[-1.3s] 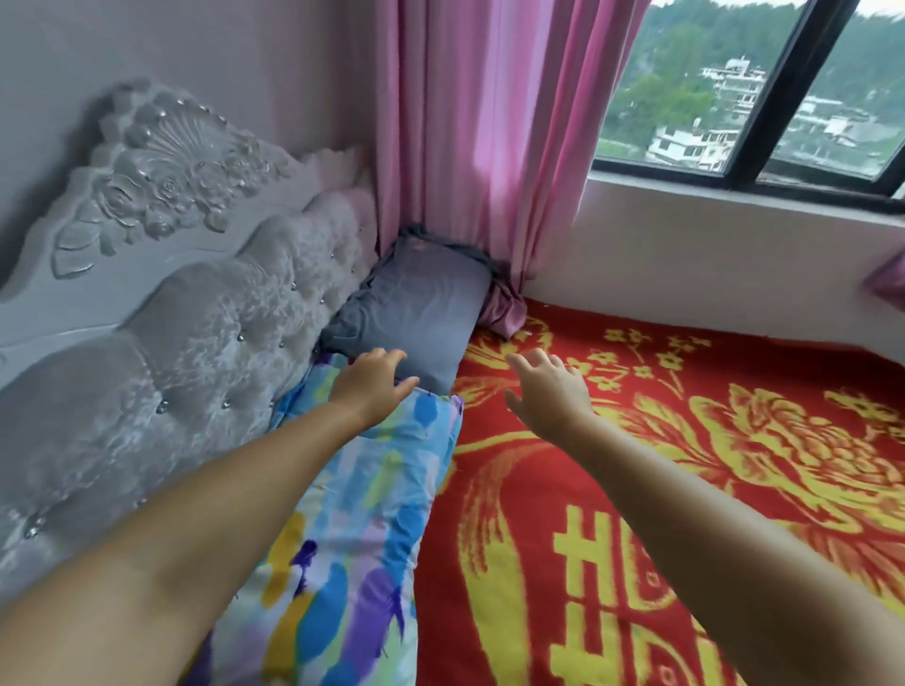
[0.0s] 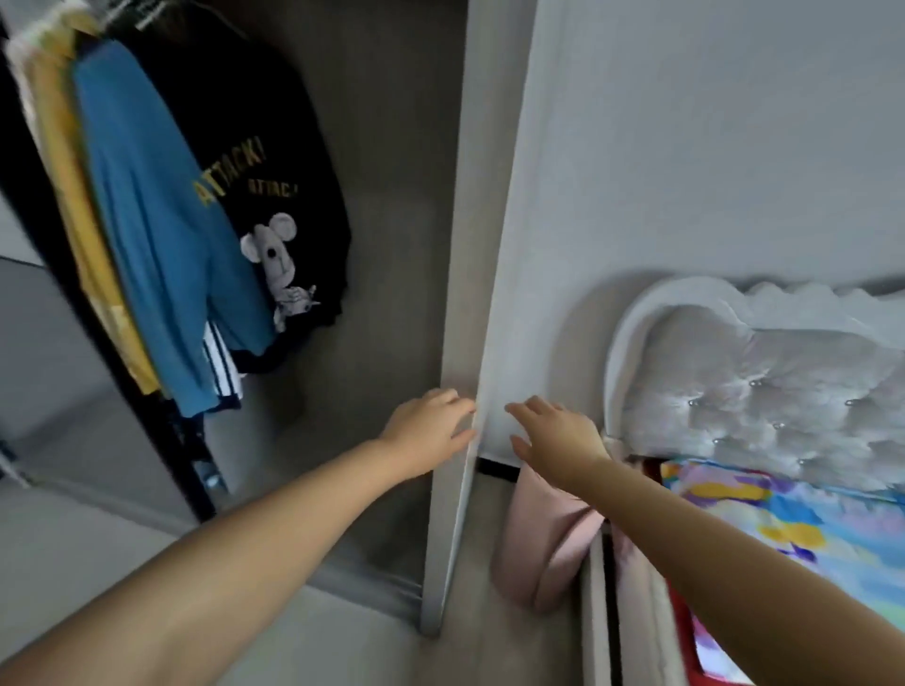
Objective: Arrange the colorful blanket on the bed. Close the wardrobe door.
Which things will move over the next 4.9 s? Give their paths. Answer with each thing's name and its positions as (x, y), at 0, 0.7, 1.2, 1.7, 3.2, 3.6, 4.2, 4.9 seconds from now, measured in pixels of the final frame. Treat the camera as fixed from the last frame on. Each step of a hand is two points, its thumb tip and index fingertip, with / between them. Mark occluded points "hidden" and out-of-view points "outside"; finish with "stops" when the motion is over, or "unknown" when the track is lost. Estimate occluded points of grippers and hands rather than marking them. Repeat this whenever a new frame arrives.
gray sliding wardrobe door with white stripe: (50, 361) (50, 361) (50, 361) outside (144, 148) (239, 169) (320, 190) (300, 177)
left hand: (474, 424)/(474, 401) outside outside outside (97, 180)/(62, 89) (155, 200)/(123, 112) (249, 219)/(232, 124) (260, 210)/(271, 126)
right hand: (510, 433)/(506, 405) (46, 381)/(57, 354) outside (31, 184)/(74, 159) (136, 184)/(177, 166) (210, 202)/(258, 198) (309, 220)/(366, 217) (332, 230)/(390, 220)

